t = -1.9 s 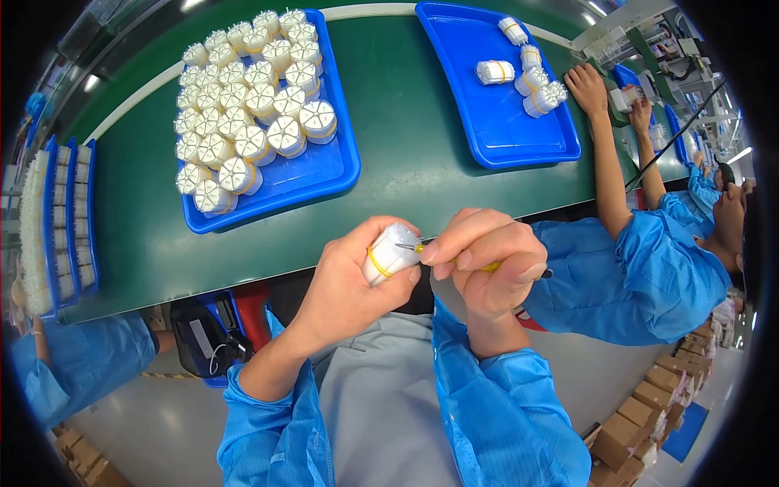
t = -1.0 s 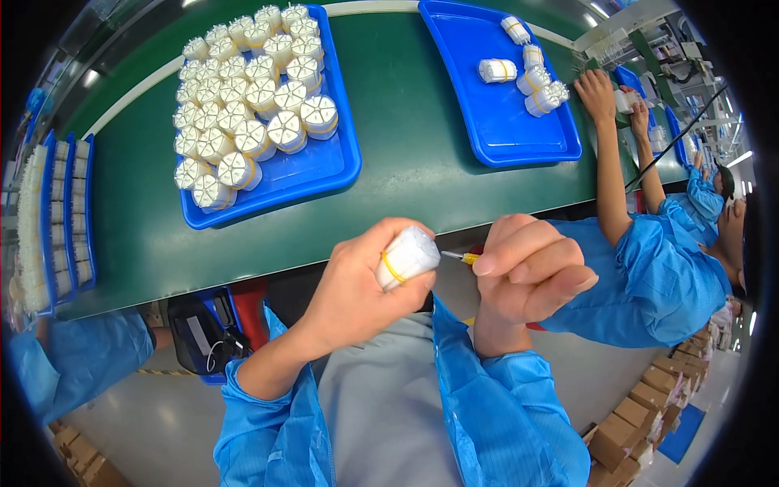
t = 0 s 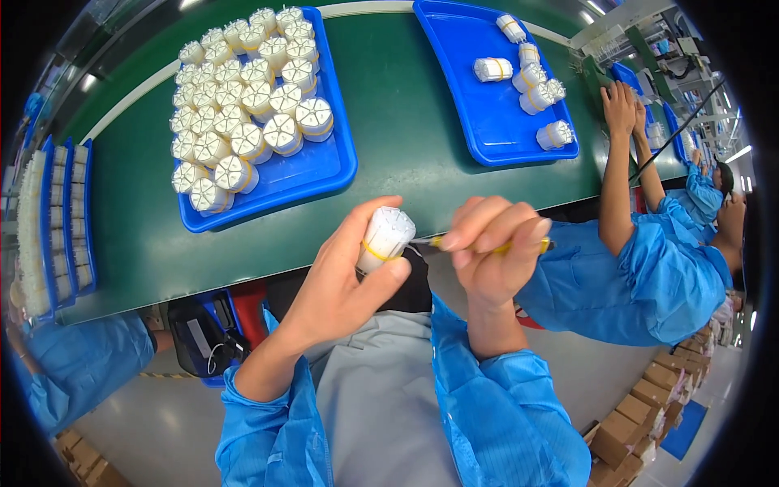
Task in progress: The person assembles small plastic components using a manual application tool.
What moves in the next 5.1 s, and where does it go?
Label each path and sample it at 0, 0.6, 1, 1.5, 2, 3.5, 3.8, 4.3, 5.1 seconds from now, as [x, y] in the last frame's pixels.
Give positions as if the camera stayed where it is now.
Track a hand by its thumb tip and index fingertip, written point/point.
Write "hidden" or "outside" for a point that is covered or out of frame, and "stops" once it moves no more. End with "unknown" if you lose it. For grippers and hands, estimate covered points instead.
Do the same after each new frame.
yellow-handled pick tool: [489, 245] [437, 238] [445, 239] [441, 255] [458, 237] [448, 278] [440, 270] [454, 250] [437, 274]
rubber-banded bundle of white plastic parts: [385, 240] [371, 248] [369, 246] [372, 249] [363, 243] [364, 277] [364, 268] [352, 261] [357, 268]
left hand: [404, 266]/[398, 219] [383, 260]/[371, 214] [376, 272]/[362, 218] [373, 266]/[367, 222] [367, 263]/[367, 231] [384, 280]/[371, 257] [381, 272]/[367, 251] [387, 271]/[372, 254] [375, 265]/[356, 245]
right hand: [541, 221]/[486, 242] [384, 265]/[390, 220] [395, 270]/[389, 209] [397, 269]/[382, 223] [420, 242]/[410, 218] [474, 253]/[433, 286] [438, 243]/[411, 275] [498, 217]/[459, 253] [442, 252]/[415, 276]

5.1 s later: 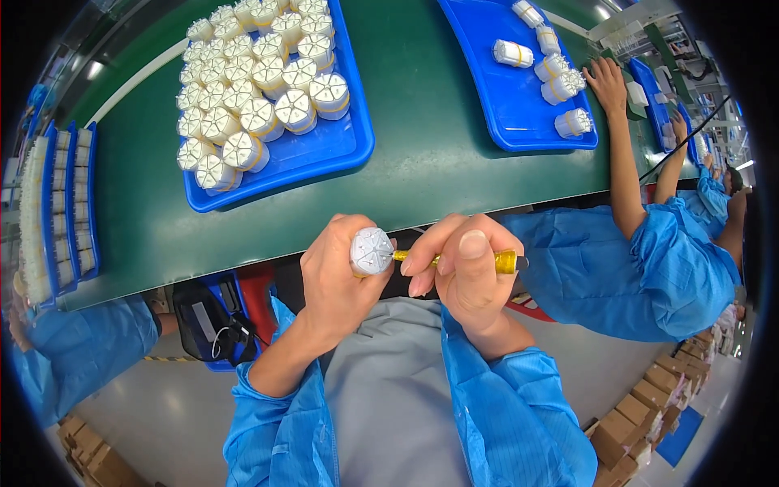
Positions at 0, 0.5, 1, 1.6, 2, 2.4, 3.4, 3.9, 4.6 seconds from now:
yellow-handled pick tool: [460, 259] [466, 215] [473, 211] [468, 240] [468, 250] [469, 254] [597, 198] [585, 124] [440, 201]
rubber-banded bundle of white plastic parts: [371, 252] [362, 230] [347, 225] [364, 259] [371, 273] [377, 280] [283, 149] stops
rubber-banded bundle of white plastic parts: [572, 123] [572, 123] [572, 123] [572, 123] [572, 123] [572, 123] [572, 123] [571, 123] [384, 192]
left hand: [390, 249]/[371, 227] [394, 239]/[373, 217] [376, 228]/[366, 213] [403, 279]/[389, 249] [404, 294]/[395, 262] [404, 298]/[397, 269] [284, 173]/[271, 127] [277, 154]/[280, 95] [391, 212]/[372, 164]
right hand: [467, 235]/[436, 261] [503, 183]/[464, 219] [514, 179]/[479, 210] [517, 197]/[470, 245] [518, 212]/[472, 259] [497, 210]/[464, 269] [608, 160]/[579, 175] [572, 118]/[590, 112] [422, 181]/[392, 188]

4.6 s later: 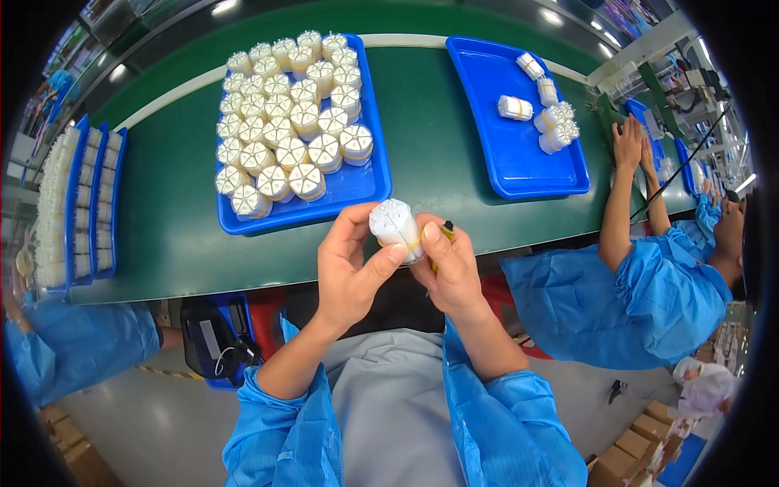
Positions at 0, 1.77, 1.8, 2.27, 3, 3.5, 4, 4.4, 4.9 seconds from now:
yellow-handled pick tool: [443, 241] [454, 231] [454, 231] [454, 230] [513, 223] [450, 203] [411, 190] [427, 195] [407, 197]
rubber-banded bundle of white plastic parts: [396, 231] [392, 272] [393, 273] [391, 275] [341, 178] [346, 170] stops
left hand: [402, 248]/[387, 207] [407, 293]/[399, 248] [406, 291]/[398, 248] [402, 288]/[399, 250] [349, 193]/[350, 161] [233, 183]/[218, 161] [229, 203]/[221, 183] [356, 203]/[370, 152] [357, 164]/[366, 120]
right hand: [429, 224]/[402, 228] [426, 218]/[416, 231] [426, 218]/[416, 231] [426, 217]/[416, 230] [492, 205]/[478, 213] [429, 196]/[427, 179] [392, 193]/[398, 173] [405, 199]/[408, 181] [389, 196]/[399, 181]

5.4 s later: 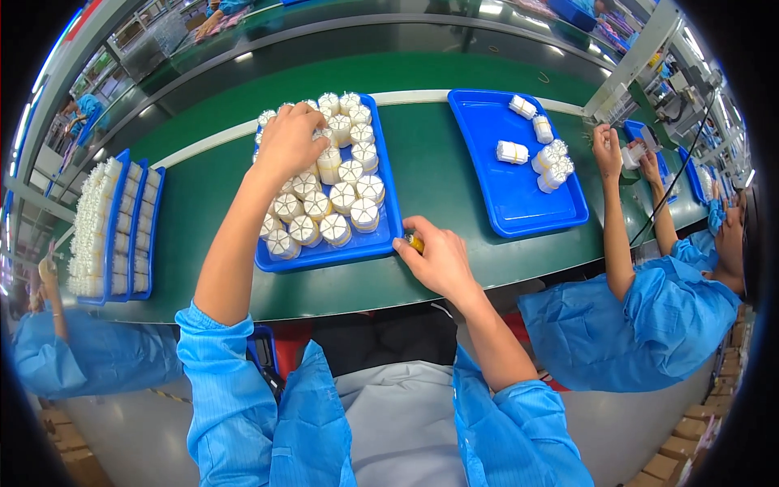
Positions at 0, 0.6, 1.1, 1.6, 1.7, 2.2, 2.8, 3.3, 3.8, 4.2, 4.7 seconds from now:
yellow-handled pick tool: [414, 243] [411, 244] [411, 243] [410, 244] [413, 243] [437, 241] [580, 227] [465, 278] [491, 301] [477, 308] [481, 314]
rubber-banded bundle of white plastic parts: [364, 214] [364, 214] [364, 214] [364, 214] [364, 214] [358, 199] stops
rubber-banded bundle of white plastic parts: hidden hidden [567, 203] [567, 203] [567, 203] [567, 203] [547, 205] [406, 255] [415, 295] [421, 309] [424, 308]
left hand: [322, 141]/[319, 126] [318, 163]/[328, 147] [348, 178]/[360, 164] [363, 186]/[375, 163] [372, 208]/[387, 183] [364, 210]/[384, 178] [441, 308]/[451, 272] [421, 271]/[417, 244] [439, 314]/[431, 289] [442, 326]/[435, 304] [444, 329]/[438, 305]
right hand: [399, 241]/[409, 226] [399, 242]/[407, 228] [399, 242]/[408, 228] [399, 242]/[407, 228] [399, 243]/[408, 229] [426, 239]/[435, 219] [549, 216]/[559, 206] [445, 273]/[433, 279] [574, 282]/[505, 305] [546, 313]/[482, 320] [546, 329]/[488, 326]

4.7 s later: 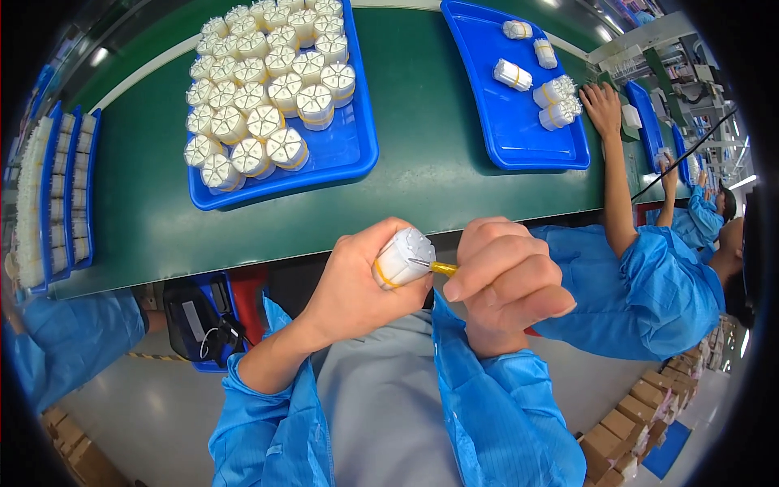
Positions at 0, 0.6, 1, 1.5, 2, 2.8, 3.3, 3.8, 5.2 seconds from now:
yellow-handled pick tool: [484, 279] [480, 270] [472, 247] [484, 236] [477, 240] [441, 256] [444, 259] [450, 258] [593, 205]
rubber-banded bundle of white plastic parts: [403, 258] [397, 251] [395, 251] [397, 239] [383, 236] [379, 248] [381, 248] [366, 250] [346, 114]
left hand: [426, 282]/[419, 251] [420, 270]/[413, 243] [420, 266]/[410, 241] [415, 258]/[403, 220] [381, 245]/[384, 206] [371, 260]/[388, 204] [375, 263]/[388, 195] [389, 269]/[378, 231] [344, 133]/[351, 92]
right hand: [568, 314]/[489, 293] [536, 279]/[475, 285] [530, 214]/[479, 258] [550, 193]/[514, 235] [465, 229]/[449, 234] [389, 272]/[392, 220] [393, 274]/[387, 216] [405, 279]/[397, 216] [573, 174]/[574, 156]

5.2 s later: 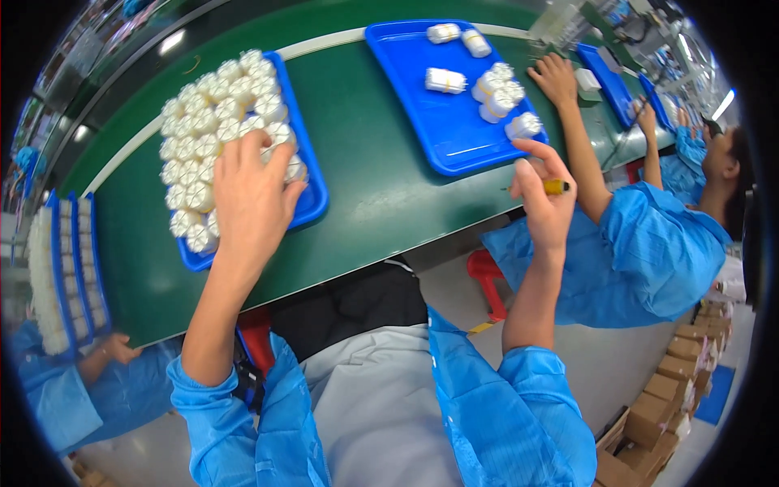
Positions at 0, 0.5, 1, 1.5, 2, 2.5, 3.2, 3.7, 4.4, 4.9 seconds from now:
yellow-handled pick tool: [548, 187] [475, 229] [392, 272] [398, 266] [403, 258] [406, 257] [406, 258] [403, 259] [415, 304] [408, 310]
rubber-banded bundle of white plastic parts: [523, 127] [530, 128] [366, 235] [344, 252] [349, 264] [361, 303] [342, 291] [349, 299] stops
left hand: [295, 184]/[289, 148] [330, 226]/[318, 187] [377, 252]/[359, 207] [362, 259]/[343, 228] [365, 274]/[343, 242] [363, 292]/[361, 279] [331, 312]/[354, 259] [350, 312]/[365, 272] [376, 304]/[357, 275] [376, 296]/[349, 280]
right hand: [518, 162]/[516, 144] [525, 126]/[543, 118] [401, 218]/[368, 253] [388, 232]/[367, 260] [390, 229]/[371, 254] [388, 234]/[369, 258] [387, 235]/[369, 259] [386, 236]/[368, 260] [463, 276]/[418, 311] [452, 288]/[415, 317]

